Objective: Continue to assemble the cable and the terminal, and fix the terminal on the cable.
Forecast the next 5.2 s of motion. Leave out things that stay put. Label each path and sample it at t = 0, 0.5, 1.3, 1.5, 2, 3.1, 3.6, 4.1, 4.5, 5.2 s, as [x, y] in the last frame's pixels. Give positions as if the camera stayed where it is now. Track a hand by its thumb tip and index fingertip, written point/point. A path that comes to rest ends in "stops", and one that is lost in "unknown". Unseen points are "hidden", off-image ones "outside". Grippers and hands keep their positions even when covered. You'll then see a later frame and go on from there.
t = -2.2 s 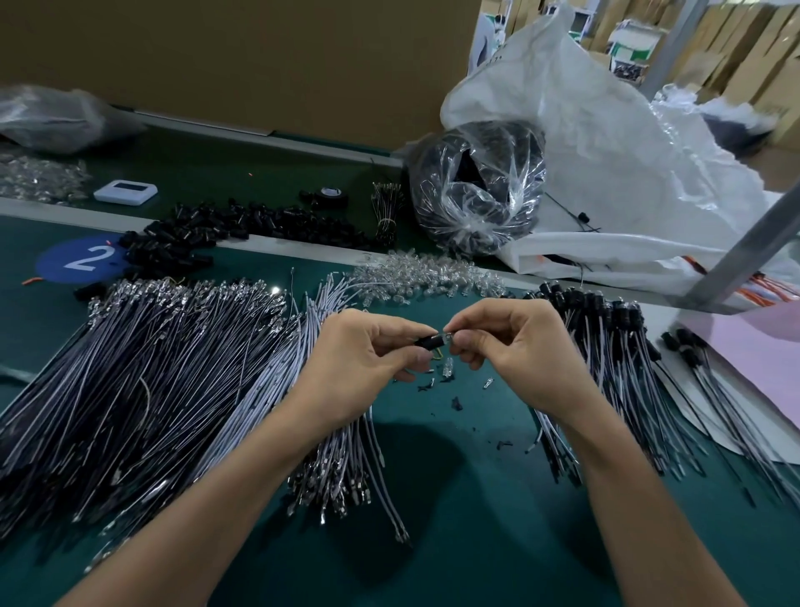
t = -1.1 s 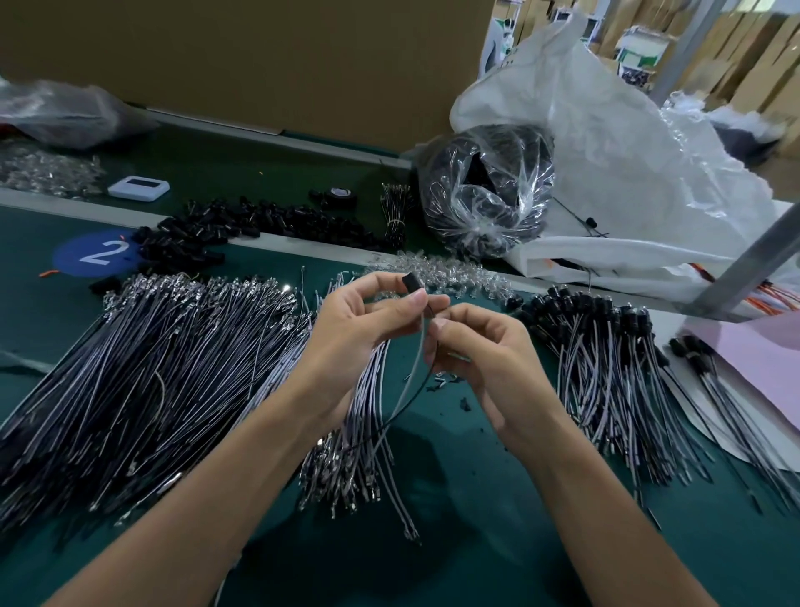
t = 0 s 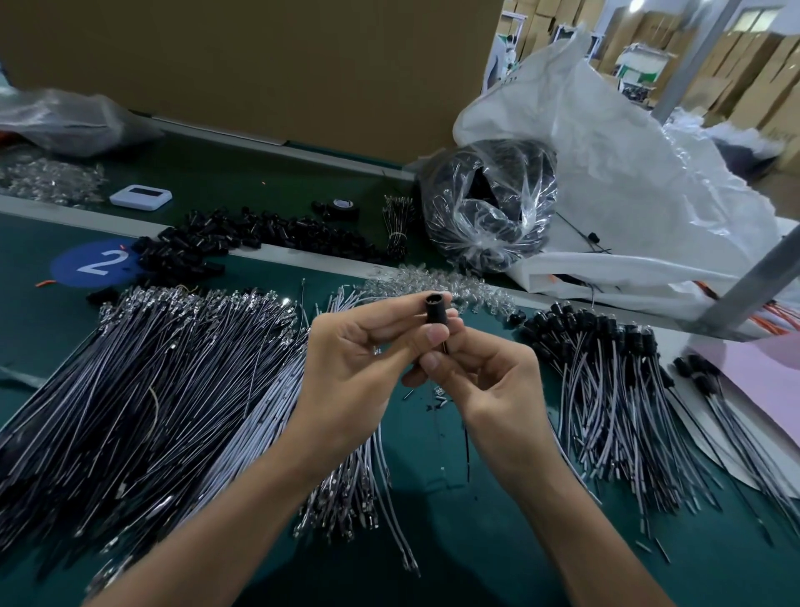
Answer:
black socket with two wire leads: [436, 310] [443, 319] [419, 318] [431, 323] [425, 323] [426, 318] [420, 337] [422, 337] [426, 336] [424, 345]
left hand: [444, 334]/[452, 299] [460, 339]/[464, 310] [434, 334]/[436, 322] [443, 341]/[446, 327] [439, 339]/[441, 327] [441, 329]/[439, 306] [425, 323]/[422, 309] [423, 322]/[428, 309] [431, 325]/[427, 307] [425, 325]/[430, 311]
right hand: [422, 354]/[412, 358] [430, 345]/[418, 359] [434, 344]/[420, 349] [429, 347]/[422, 358] [428, 354]/[420, 352] [416, 359]/[410, 376] [406, 364]/[400, 362] [415, 358]/[401, 356] [412, 359]/[411, 352] [417, 359]/[411, 352]

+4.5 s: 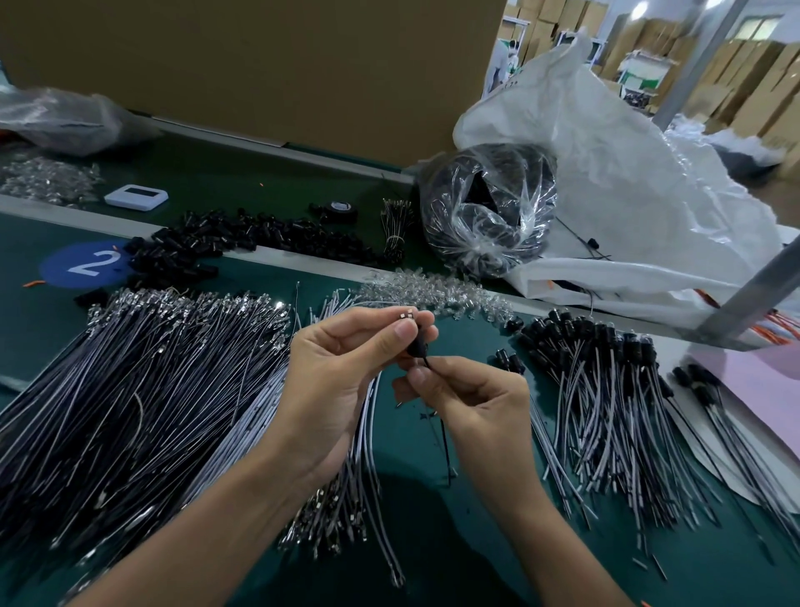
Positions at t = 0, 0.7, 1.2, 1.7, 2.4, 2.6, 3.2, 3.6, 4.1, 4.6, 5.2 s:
black socket with two wire leads: [418, 344] [416, 353] [425, 330] [424, 321] [399, 311] [405, 317] [416, 330] [434, 356] [442, 366] [444, 373] [440, 362]
small clear bulb: hidden hidden hidden hidden hidden hidden [455, 399] [452, 349] [459, 361] [460, 369] [454, 356]
left hand: [423, 334]/[419, 315] [416, 334]/[423, 318] [440, 350]/[449, 324] [448, 336]/[448, 301] [405, 325]/[415, 321] [413, 330]/[415, 326] [427, 344]/[418, 332] [441, 373]/[445, 351] [438, 373]/[447, 358] [440, 382]/[448, 365] [438, 377]/[448, 349]
right hand: [404, 367]/[403, 361] [409, 367]/[402, 361] [418, 362]/[409, 371] [403, 377]/[394, 382] [433, 399]/[420, 384] [441, 402]/[425, 389] [450, 386]/[448, 375] [449, 356]/[457, 342] [455, 371]/[457, 354] [455, 375]/[455, 362] [454, 355]/[453, 356]

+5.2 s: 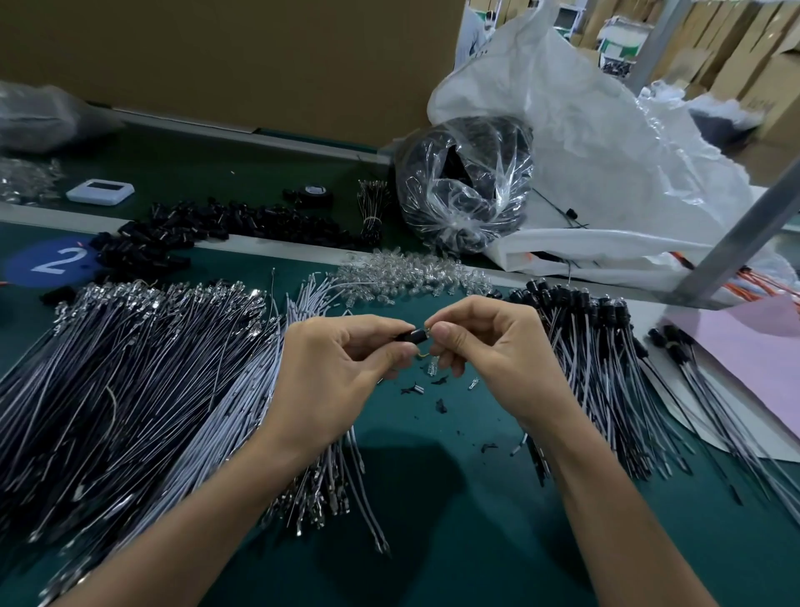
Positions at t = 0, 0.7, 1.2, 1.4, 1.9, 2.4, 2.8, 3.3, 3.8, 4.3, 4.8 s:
black socket with two wire leads: [414, 337] [416, 338] [417, 339] [416, 341] [417, 337] [419, 336] [417, 341] [391, 295] [390, 296] [400, 314] [396, 313]
small clear bulb: [429, 330] [432, 333] [433, 334] [432, 334] [435, 331] [434, 329] [431, 333] [420, 363] hidden hidden hidden
left hand: [413, 351]/[420, 323] [415, 352]/[419, 321] [414, 351]/[416, 323] [417, 354]/[416, 324] [420, 351]/[420, 317] [421, 350]/[424, 320] [417, 353]/[416, 324] [394, 309]/[396, 290] [408, 302]/[395, 284] [413, 327]/[422, 287] [415, 329]/[419, 291]
right hand: [428, 329]/[427, 331] [432, 328]/[432, 330] [431, 330]/[431, 331] [431, 330]/[431, 332] [434, 327]/[434, 326] [432, 326]/[431, 330] [431, 331]/[428, 332] [422, 363]/[418, 354] [387, 333]/[389, 340] [388, 334]/[385, 310] [380, 336]/[380, 325]

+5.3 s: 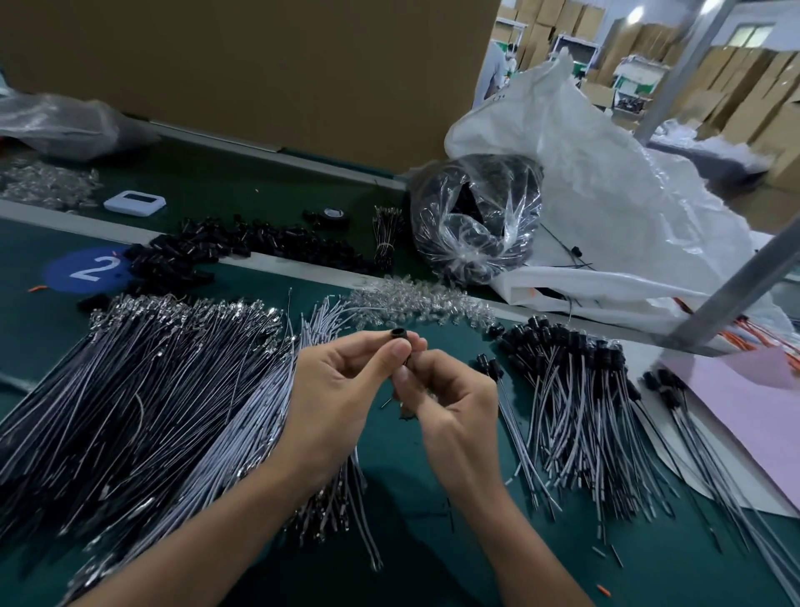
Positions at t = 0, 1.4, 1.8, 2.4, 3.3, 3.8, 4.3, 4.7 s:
right hand: [391, 366]/[399, 389] [391, 368]/[388, 372] [391, 366]/[389, 378] [396, 365]/[385, 371] [400, 367]/[383, 376] [402, 368]/[391, 378] [397, 370]/[391, 374] [394, 371]/[386, 365]

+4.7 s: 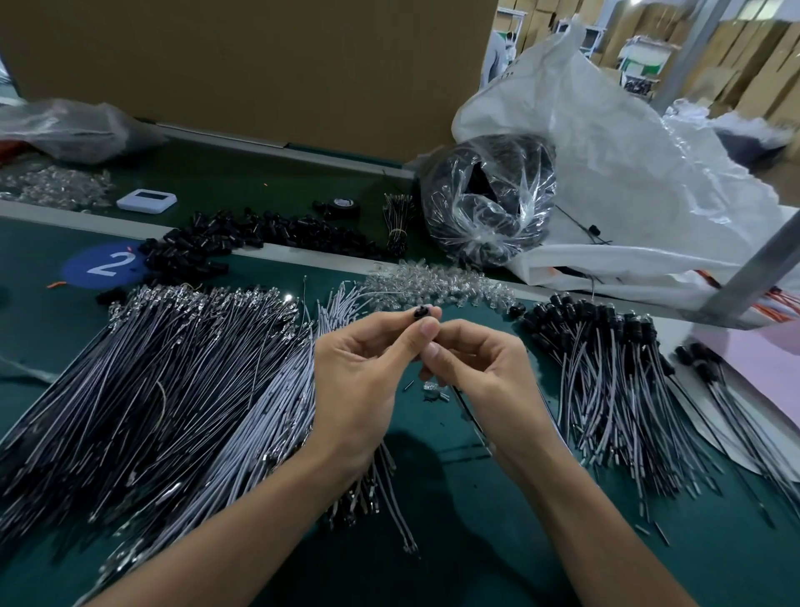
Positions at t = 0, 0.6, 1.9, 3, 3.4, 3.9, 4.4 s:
black socket with two wire leads: [422, 314] [424, 316] [414, 332] [418, 330] [403, 342] [407, 337] [425, 344]
left hand: [433, 324]/[437, 309] [437, 322]/[444, 314] [414, 301]/[415, 308] [417, 310]/[411, 306] [404, 310]/[394, 316] [413, 303]/[404, 308] [436, 322]/[433, 314]
right hand: [418, 345]/[409, 340] [425, 345]/[423, 329] [407, 356]/[405, 359] [406, 364]/[421, 364] [397, 361]/[404, 372] [413, 337]/[415, 337] [423, 337]/[427, 314]

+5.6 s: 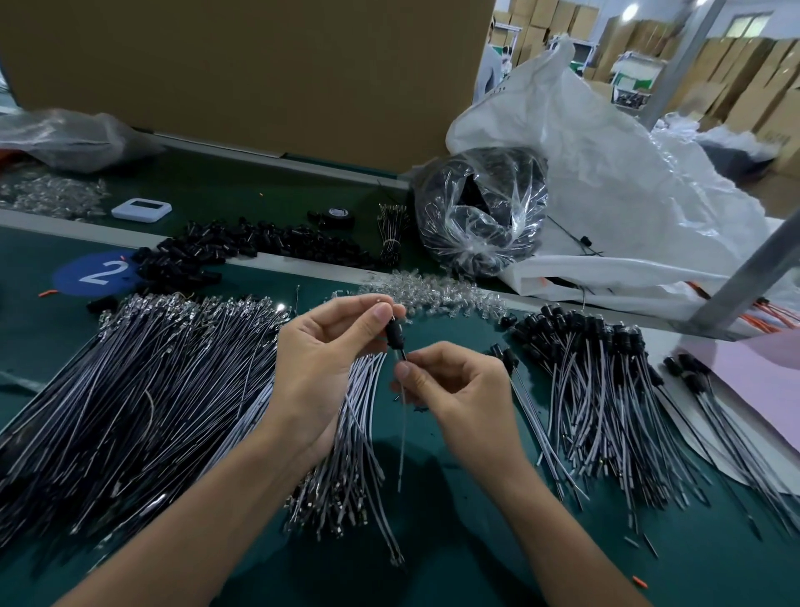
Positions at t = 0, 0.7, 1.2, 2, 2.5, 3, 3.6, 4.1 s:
black socket with two wire leads: [394, 334] [405, 338] [405, 339] [415, 336] [420, 331] [421, 332] [417, 334] [414, 339]
left hand: [391, 313]/[397, 302] [403, 320]/[407, 307] [405, 322]/[407, 310] [436, 361]/[437, 330] [436, 353]/[439, 330] [439, 352]/[441, 323] [419, 338]/[414, 315] [414, 333]/[406, 329]
right hand: [390, 365]/[396, 368] [399, 359]/[412, 376] [399, 360]/[404, 370] [411, 358]/[408, 357] [414, 354]/[410, 355] [411, 354]/[408, 356] [405, 359]/[408, 349] [408, 358]/[407, 349]

